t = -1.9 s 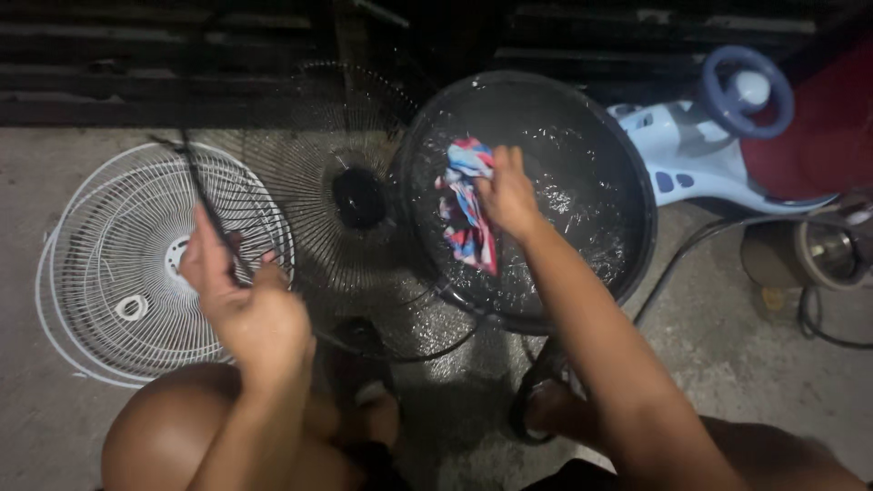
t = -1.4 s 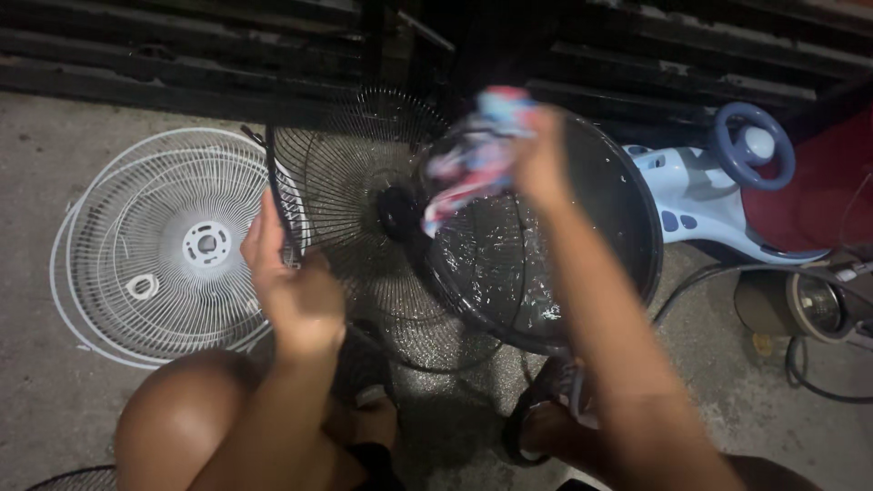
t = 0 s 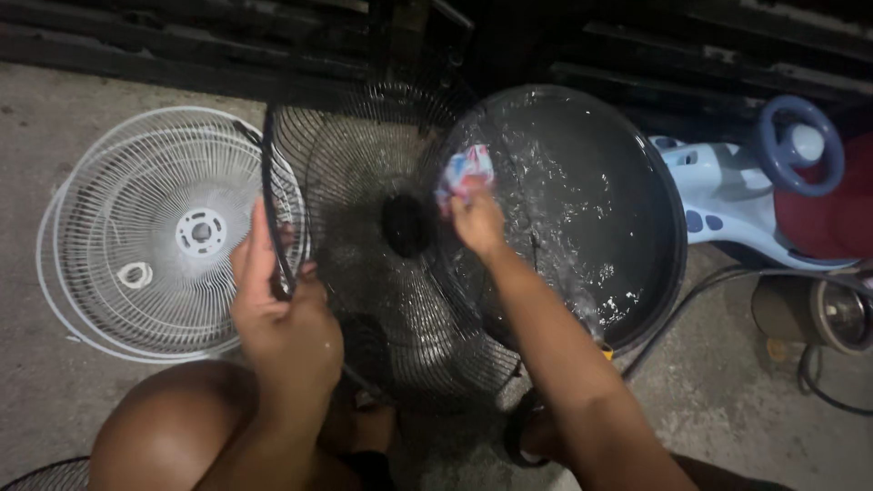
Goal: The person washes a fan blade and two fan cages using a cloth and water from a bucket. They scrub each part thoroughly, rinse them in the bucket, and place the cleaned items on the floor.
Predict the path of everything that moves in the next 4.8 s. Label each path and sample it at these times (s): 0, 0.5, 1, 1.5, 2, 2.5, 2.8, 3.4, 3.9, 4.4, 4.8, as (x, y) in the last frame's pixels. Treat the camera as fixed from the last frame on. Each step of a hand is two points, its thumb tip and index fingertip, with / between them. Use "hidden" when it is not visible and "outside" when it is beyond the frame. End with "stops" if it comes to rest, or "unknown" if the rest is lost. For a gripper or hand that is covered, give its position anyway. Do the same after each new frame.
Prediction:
black wire fan cage: (402, 226) (411, 215) (399, 211) (415, 216) (417, 221) (416, 228) (420, 221) (418, 248) (426, 247) (433, 250) (436, 242)
red, blue and white cloth: (467, 175) (484, 178) (472, 252) (608, 241) (505, 161) (457, 212) (479, 116) (540, 223) (598, 252) (633, 239) (447, 108)
left hand: (310, 282)/(262, 196) (315, 263)/(276, 180) (312, 252)/(266, 172) (331, 269)/(289, 177) (337, 258)/(312, 174) (333, 248)/(308, 171) (336, 245)/(318, 171) (335, 253)/(307, 182) (337, 259)/(309, 180) (352, 263)/(321, 189) (352, 260)/(320, 181)
right hand: (450, 203)/(455, 188) (497, 188)/(496, 161) (497, 253)/(485, 237) (605, 245)/(598, 238) (482, 174)/(485, 157) (478, 205)/(469, 194) (461, 133)/(474, 109) (560, 224)/(542, 212) (557, 277)/(553, 270) (642, 225)/(640, 222) (467, 128)/(470, 101)

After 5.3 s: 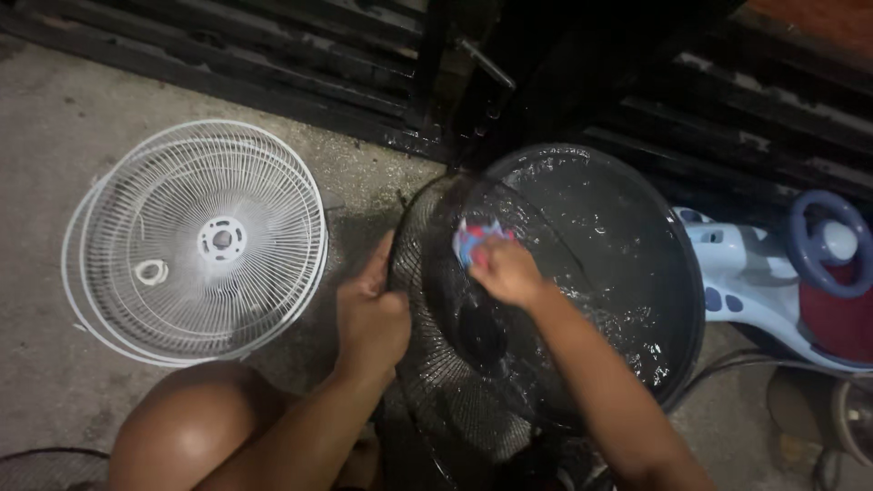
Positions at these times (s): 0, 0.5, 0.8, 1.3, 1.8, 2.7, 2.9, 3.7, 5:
black wire fan cage: (480, 325) (478, 303) (473, 303) (468, 295) (475, 308) (494, 253) (498, 253) (480, 272) (479, 265)
red, blue and white cloth: (479, 243) (527, 219) (471, 226) (504, 200) (446, 287) (600, 303) (604, 293) (469, 197) (406, 171)
left hand: (403, 290)/(397, 228) (400, 276)/(390, 216) (389, 264)/(379, 209) (389, 277)/(380, 212) (379, 269)/(366, 216) (385, 255)/(371, 172) (391, 254)/(376, 170) (388, 250)/(372, 172) (396, 245)/(373, 175)
right hand: (474, 268)/(476, 256) (531, 194)/(522, 182) (446, 266)/(450, 266) (504, 195)/(499, 195) (433, 382)/(429, 373) (598, 318)/(598, 312) (600, 297)/(600, 300) (467, 200)/(488, 169) (421, 183)/(429, 153)

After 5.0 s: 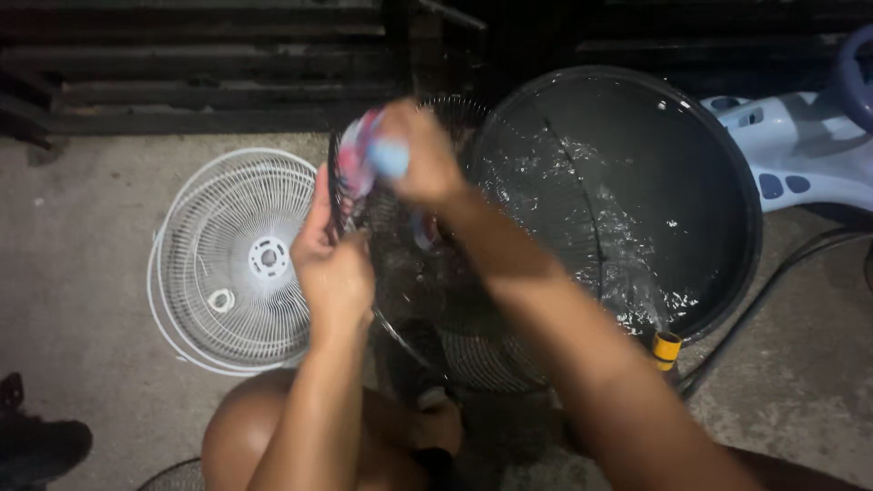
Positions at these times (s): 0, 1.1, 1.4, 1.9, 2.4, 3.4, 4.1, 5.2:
black wire fan cage: (457, 225) (461, 217) (472, 216) (473, 219) (481, 197) (476, 201) (472, 209) (477, 194)
red, blue and white cloth: (371, 155) (497, 114) (375, 156) (539, 270) (502, 85) (546, 244) (395, 136) (461, 151)
left hand: (369, 228)/(330, 169) (368, 232)/(328, 170) (367, 238)/(332, 170) (367, 237)/(330, 174) (386, 230)/(347, 166) (380, 218)/(346, 161) (379, 220)/(349, 162) (381, 222)/(351, 149)
right hand: (390, 163)/(386, 131) (481, 118)/(484, 122) (365, 176)/(362, 160) (542, 297)/(529, 280) (488, 80)/(493, 83) (565, 260)/(547, 249) (389, 166)/(385, 129) (448, 154)/(446, 135)

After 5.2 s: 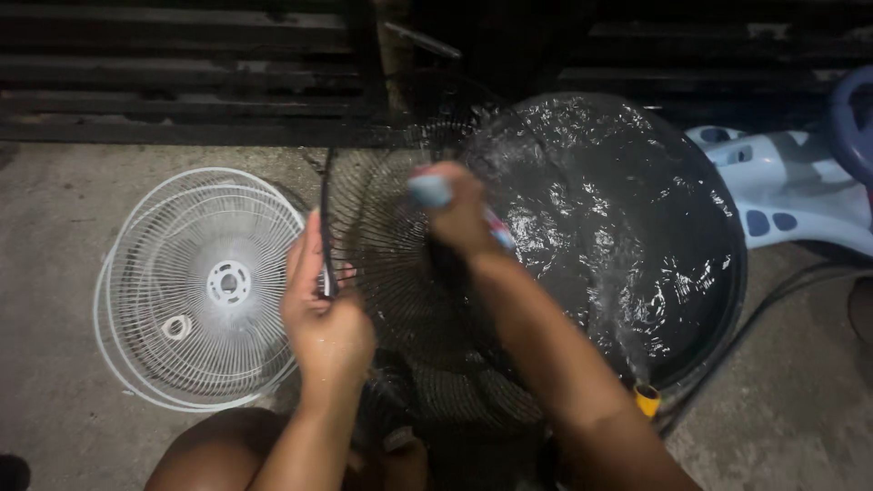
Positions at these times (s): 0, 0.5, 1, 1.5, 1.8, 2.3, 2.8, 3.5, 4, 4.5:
black wire fan cage: (450, 256) (451, 258) (466, 254) (460, 266) (462, 269) (454, 255) (456, 260) (461, 255) (457, 262) (465, 246)
red, blue and white cloth: (439, 196) (513, 308) (430, 152) (542, 280) (638, 232) (521, 153) (362, 246) (436, 122) (488, 385) (490, 149)
left hand: (348, 286)/(315, 211) (346, 278)/(313, 216) (357, 288)/(326, 217) (349, 283)/(311, 224) (349, 294)/(311, 225) (355, 293)/(311, 217) (351, 290)/(310, 223) (352, 304)/(309, 227) (347, 300)/(302, 229) (355, 299)/(309, 226)
right hand: (427, 199)/(424, 180) (539, 353)/(521, 345) (413, 173)/(414, 157) (574, 316)/(552, 298) (631, 249)/(637, 229) (516, 181)/(530, 157) (363, 289)/(354, 263) (419, 142)/(433, 111) (515, 396)/(489, 376) (493, 136)/(491, 146)

